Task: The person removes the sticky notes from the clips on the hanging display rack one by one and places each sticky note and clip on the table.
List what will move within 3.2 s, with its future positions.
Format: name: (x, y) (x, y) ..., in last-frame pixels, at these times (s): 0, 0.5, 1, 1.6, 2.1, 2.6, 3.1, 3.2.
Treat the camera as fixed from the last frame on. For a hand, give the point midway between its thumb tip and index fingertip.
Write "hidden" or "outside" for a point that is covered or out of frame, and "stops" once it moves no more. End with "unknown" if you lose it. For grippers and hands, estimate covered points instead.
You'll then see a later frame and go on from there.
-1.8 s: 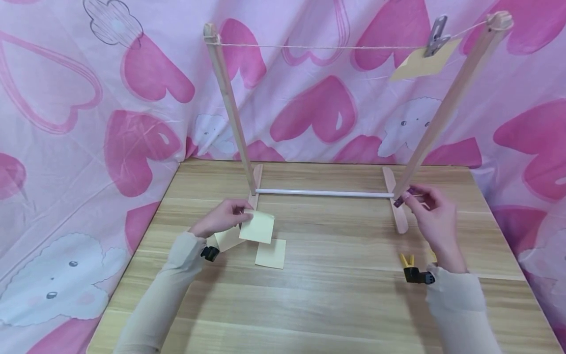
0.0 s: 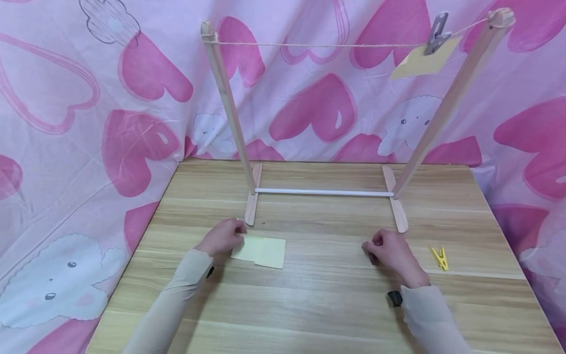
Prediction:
left hand: (241, 240) (243, 237) (245, 236) (251, 224) (261, 188) (277, 141) (313, 99) (321, 94)
right hand: (370, 247) (371, 249) (371, 246) (380, 234) (410, 187) (460, 98) (461, 22) (457, 19)

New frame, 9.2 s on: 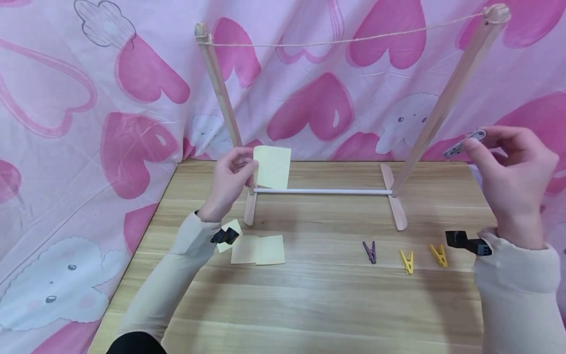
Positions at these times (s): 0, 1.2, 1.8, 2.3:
pale yellow sticky note: (272, 167) (253, 242) (250, 261) hidden
large gray clip: (464, 144) (391, 259) (383, 286) hidden
left hand: (256, 158) (242, 235) (240, 255) unknown
right hand: (476, 137) (391, 256) (379, 285) unknown

